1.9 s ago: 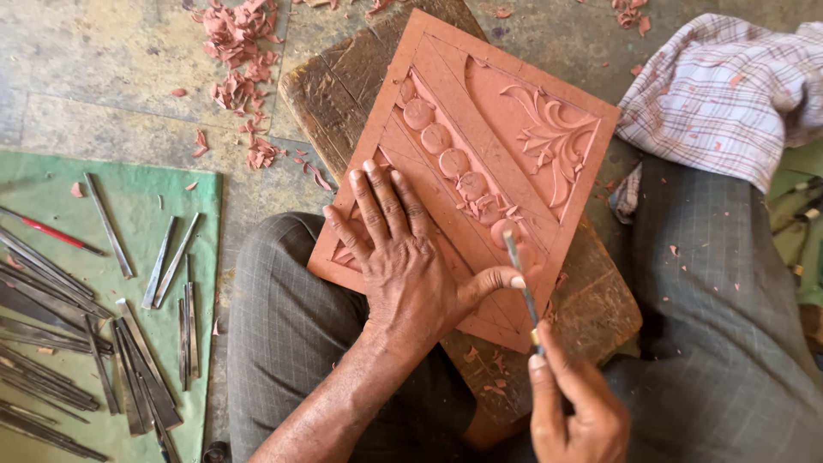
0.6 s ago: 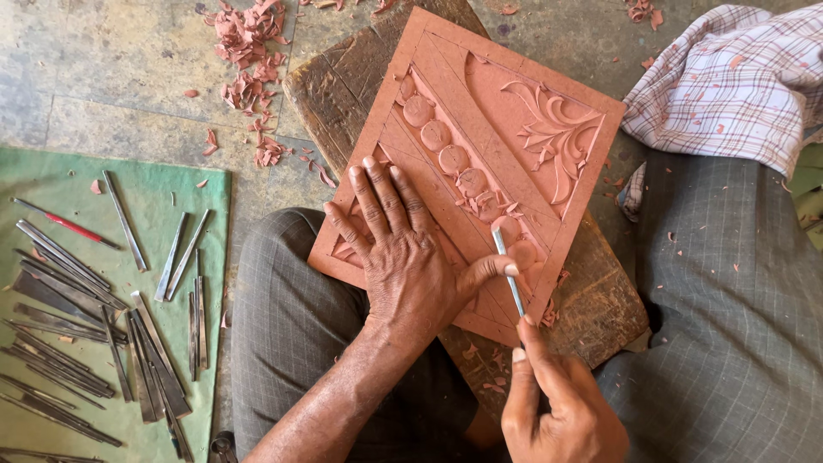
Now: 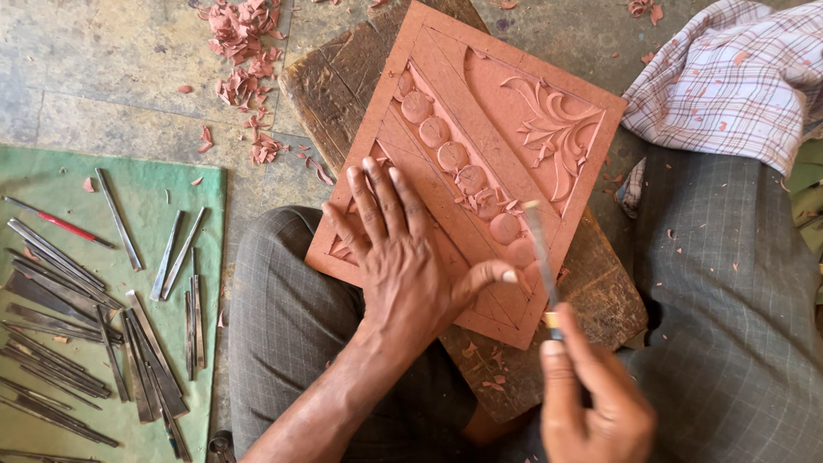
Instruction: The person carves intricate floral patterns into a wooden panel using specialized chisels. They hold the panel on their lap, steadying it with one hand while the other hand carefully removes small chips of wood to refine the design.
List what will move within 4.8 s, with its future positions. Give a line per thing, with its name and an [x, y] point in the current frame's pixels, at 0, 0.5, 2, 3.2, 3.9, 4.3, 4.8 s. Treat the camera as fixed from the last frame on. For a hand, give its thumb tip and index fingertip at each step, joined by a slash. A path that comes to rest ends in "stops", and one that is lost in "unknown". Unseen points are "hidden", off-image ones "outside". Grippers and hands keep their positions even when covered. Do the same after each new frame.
black-handled chisel with brass collar: [552, 306] [575, 319] [512, 335] [556, 314] [505, 350] [533, 313] [533, 316]
left hand: [516, 275]/[385, 169] [521, 400]/[503, 390] [493, 269]/[368, 191] [487, 211]/[365, 131] [447, 242]/[452, 253] [507, 261]/[366, 191] [511, 258]/[368, 190]
right hand: [552, 348]/[568, 309] [578, 353]/[589, 321] [527, 369]/[525, 336] [565, 350]/[568, 318] [522, 389]/[528, 353] [547, 347]/[549, 315] [543, 345]/[546, 316]

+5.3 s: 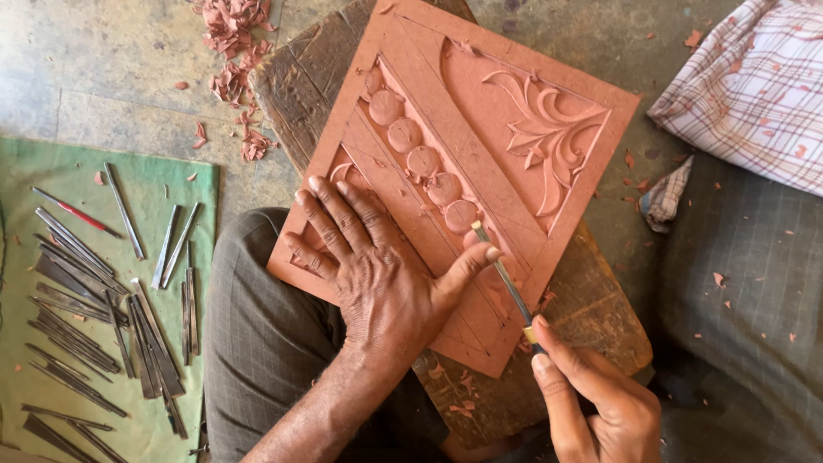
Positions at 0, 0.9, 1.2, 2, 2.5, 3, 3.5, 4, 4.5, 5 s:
black-handled chisel with brass collar: [529, 324] [535, 332] [536, 329] [537, 326] [543, 323] [569, 322] [533, 337] [534, 334] [536, 331] [530, 323]
left hand: [486, 258]/[338, 188] [499, 269]/[341, 189] [497, 264]/[346, 189] [497, 265]/[341, 191] [496, 262]/[339, 187] [498, 273]/[344, 187] [503, 279]/[346, 192] [501, 271]/[343, 191] stops
right hand: [545, 368]/[546, 331] [547, 369]/[549, 334] [549, 371]/[550, 333] [557, 368]/[552, 330] [565, 367]/[558, 327] [590, 366]/[590, 323] [543, 375]/[547, 340] [547, 371]/[545, 334] [550, 365]/[548, 327] [546, 364]/[545, 328]

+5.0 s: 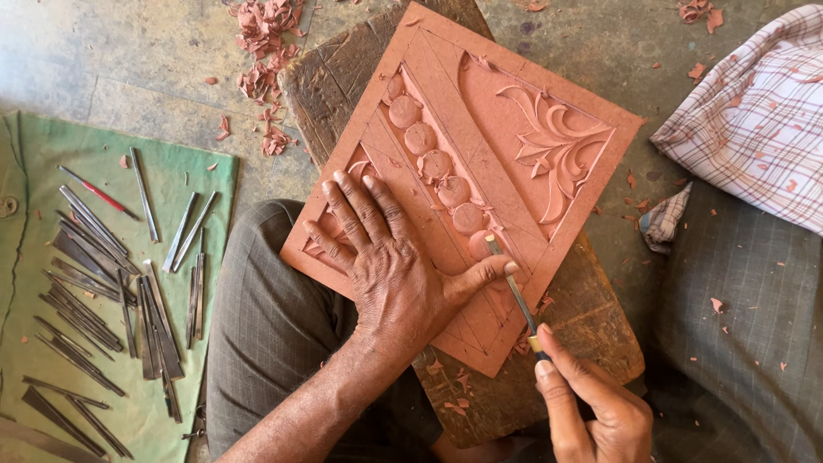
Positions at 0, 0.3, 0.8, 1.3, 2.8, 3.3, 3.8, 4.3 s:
black-handled chisel with brass collar: [532, 332] [537, 338] [540, 335] [543, 329] [564, 328] [578, 315] [623, 279] [575, 365]
left hand: [506, 274]/[364, 184] [508, 277]/[364, 184] [505, 274]/[362, 186] [505, 268]/[361, 185] [507, 266]/[359, 179] [506, 258]/[361, 180] [509, 247]/[356, 162] [440, 241]/[317, 182]
right hand: [545, 372]/[546, 337] [548, 374]/[551, 340] [551, 370]/[553, 331] [557, 368]/[556, 329] [591, 371]/[583, 334] [617, 350]/[601, 315] [659, 314]/[641, 270] [581, 406]/[592, 368]

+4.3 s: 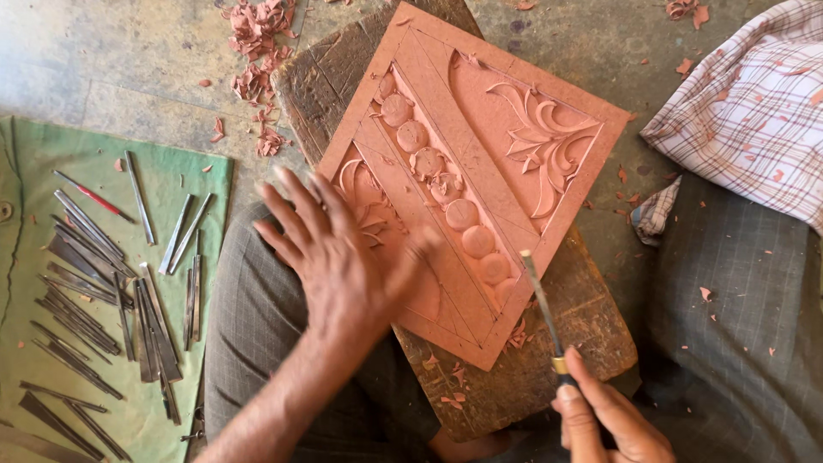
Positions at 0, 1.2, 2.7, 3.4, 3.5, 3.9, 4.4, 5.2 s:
black-handled chisel with brass collar: [558, 352] [512, 318] [513, 320] [516, 322] [516, 320] [517, 322] [519, 317] [539, 295]
left hand: [426, 234]/[303, 177] [484, 262]/[345, 181] [481, 251]/[349, 181] [480, 254]/[345, 180] [481, 252]/[348, 177] [481, 255]/[347, 177] [479, 251]/[345, 175] [474, 238]/[339, 170]
right hand: [564, 392]/[574, 355] [521, 358]/[526, 321] [522, 359]/[526, 322] [524, 359]/[526, 323] [524, 357]/[526, 320] [526, 357]/[528, 321] [527, 356]/[531, 317] [556, 336]/[554, 294]

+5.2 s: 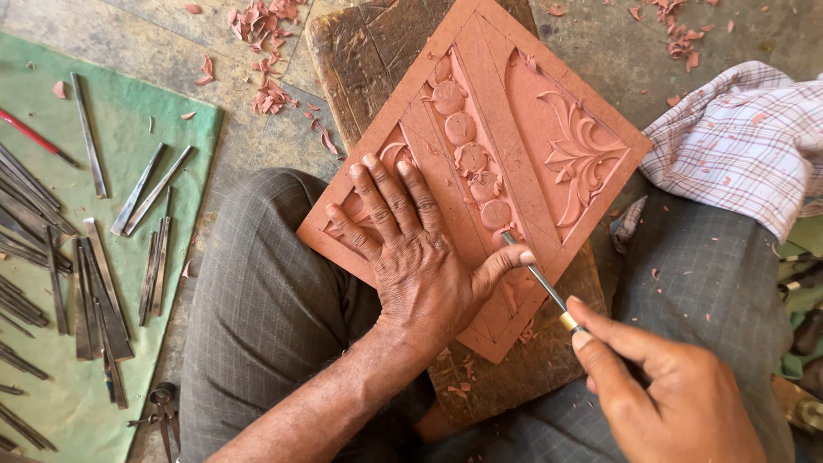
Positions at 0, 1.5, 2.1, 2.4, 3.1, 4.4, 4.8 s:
black-handled chisel with brass collar: [564, 311] [524, 339] [525, 330] [527, 329] [530, 313] [516, 321] [534, 305]
left hand: [529, 257]/[395, 165] [524, 276]/[397, 162] [523, 267]/[399, 157] [522, 268]/[398, 162] [515, 260]/[395, 159] stops
right hand: [583, 349]/[576, 311] [525, 373]/[536, 340] [525, 365]/[534, 333] [527, 362]/[536, 332] [532, 344]/[542, 319] [510, 345]/[524, 319] [545, 330]/[550, 297]

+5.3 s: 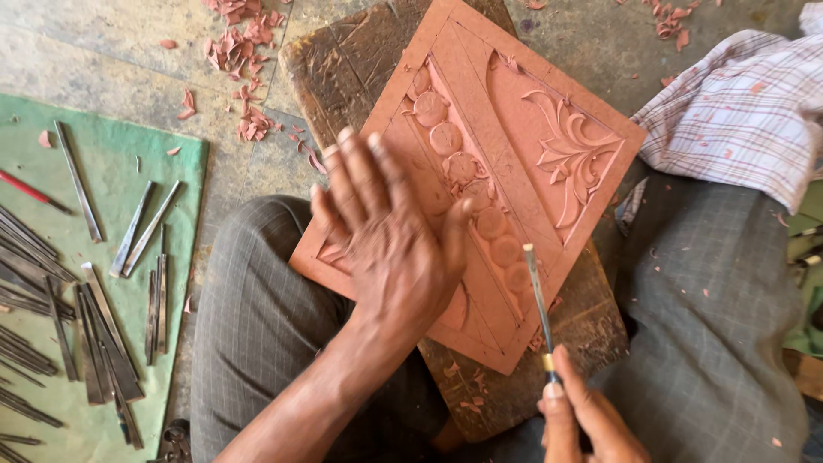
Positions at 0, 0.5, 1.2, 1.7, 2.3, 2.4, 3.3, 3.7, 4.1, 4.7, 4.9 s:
black-handled chisel with brass collar: [548, 350] [514, 348] [526, 342] [533, 329] [533, 336] [523, 338] [620, 308] [570, 304] [536, 306] [534, 302] [532, 298]
left hand: [466, 210]/[367, 138] [515, 289]/[383, 183] [517, 281]/[386, 182] [518, 272]/[377, 178] [513, 291]/[382, 180] [514, 288]/[383, 179] [512, 279]/[377, 177] [518, 276]/[372, 180] [513, 266]/[372, 179] [513, 261]/[373, 178] [506, 254]/[372, 178]
right hand: [550, 392]/[561, 356] [514, 386]/[526, 349] [529, 376]/[538, 339] [537, 366]/[540, 327] [541, 374]/[553, 337] [528, 381]/[534, 343] [619, 358]/[637, 299] [568, 310]/[550, 312] [542, 319]/[523, 279] [538, 315]/[518, 277] [534, 308]/[513, 270]

